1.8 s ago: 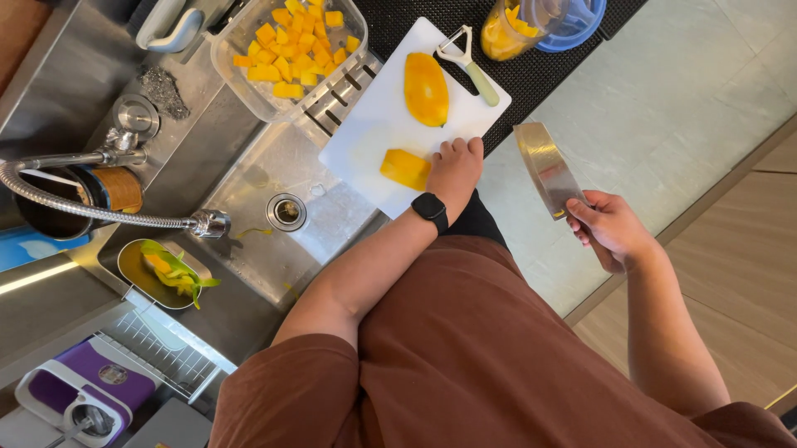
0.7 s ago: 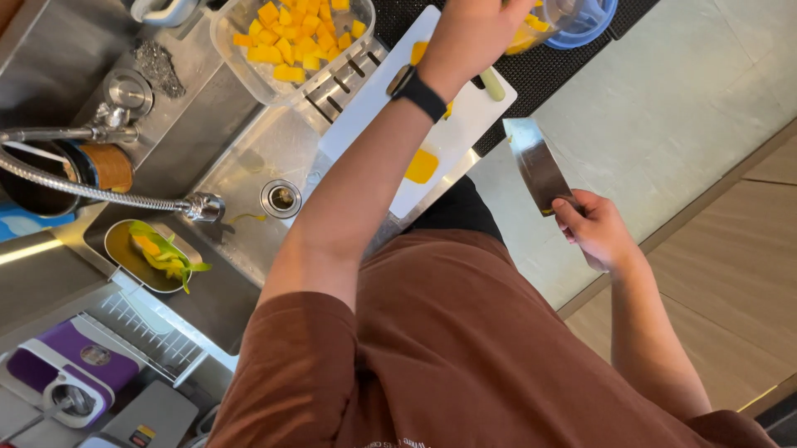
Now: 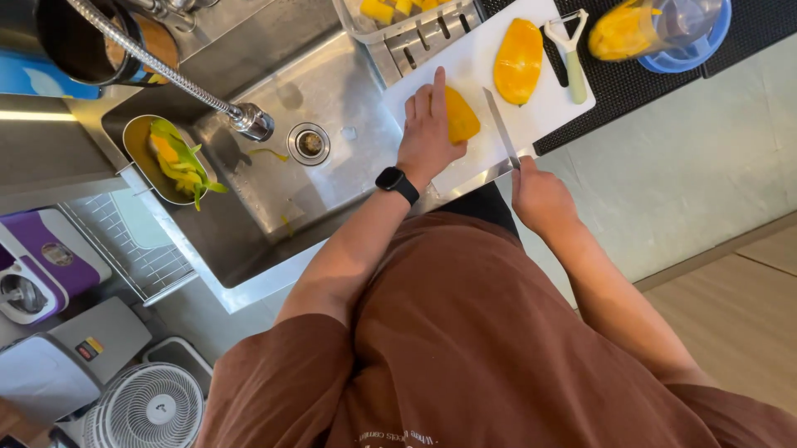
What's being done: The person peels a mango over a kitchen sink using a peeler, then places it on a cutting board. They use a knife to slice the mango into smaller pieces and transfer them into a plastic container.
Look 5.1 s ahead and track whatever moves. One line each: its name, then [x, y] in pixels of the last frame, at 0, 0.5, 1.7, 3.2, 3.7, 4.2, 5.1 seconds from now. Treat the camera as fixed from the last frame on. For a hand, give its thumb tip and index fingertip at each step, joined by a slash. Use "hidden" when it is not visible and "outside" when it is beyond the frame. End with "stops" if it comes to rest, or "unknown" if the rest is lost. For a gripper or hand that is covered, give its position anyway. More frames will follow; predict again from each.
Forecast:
steel kitchen knife: [506, 138] [469, 119] [456, 114] [494, 103] [503, 153] [491, 123] [499, 116]
smaller squared mango slab: [457, 116] [450, 111] [453, 113] [456, 113] [461, 131] [465, 116] [463, 119]
left hand: [465, 146]/[439, 74] [453, 143]/[430, 97] [444, 138]/[427, 103] [425, 116]/[451, 86] [444, 150]/[446, 119] [465, 137]/[440, 116] [459, 148]/[445, 116]
right hand: [516, 174]/[525, 175] [488, 158]/[494, 153] [474, 150]/[481, 144] [501, 144]/[509, 143] [511, 190]/[521, 193] [500, 161]/[506, 153] [506, 158]/[508, 151]

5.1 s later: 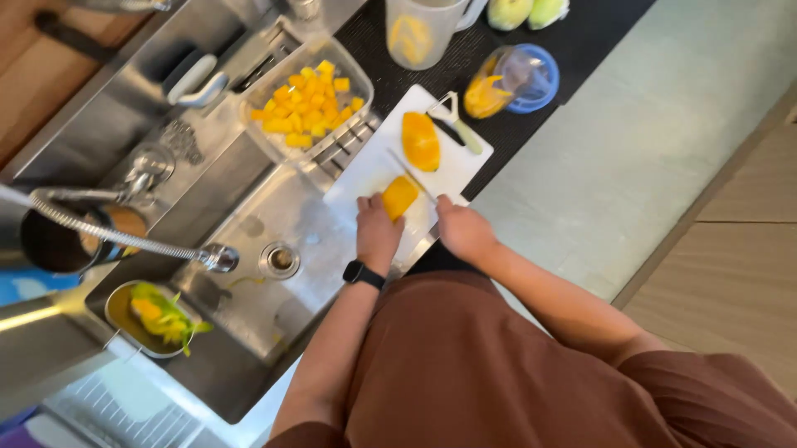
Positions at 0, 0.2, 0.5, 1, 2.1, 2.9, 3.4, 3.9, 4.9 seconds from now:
steel kitchen knife: [421, 187] [427, 186] [416, 201] [413, 203] [405, 205] [396, 204] [396, 212] [387, 205] [382, 214]
left hand: [401, 222]/[380, 201] [400, 222]/[378, 198] [399, 220]/[379, 195] [398, 218]/[380, 195] [397, 219]/[377, 202] [391, 223]/[374, 207] [390, 221]/[374, 207] [391, 222]/[374, 205] [384, 225]/[375, 217]
right hand: [439, 216]/[440, 210] [444, 216]/[446, 210] [438, 229]/[441, 219] [435, 230]/[439, 224] [429, 234]/[433, 226] [420, 231]/[423, 222] [420, 238]/[425, 232] [412, 232]/[415, 222] [409, 245]/[410, 220]

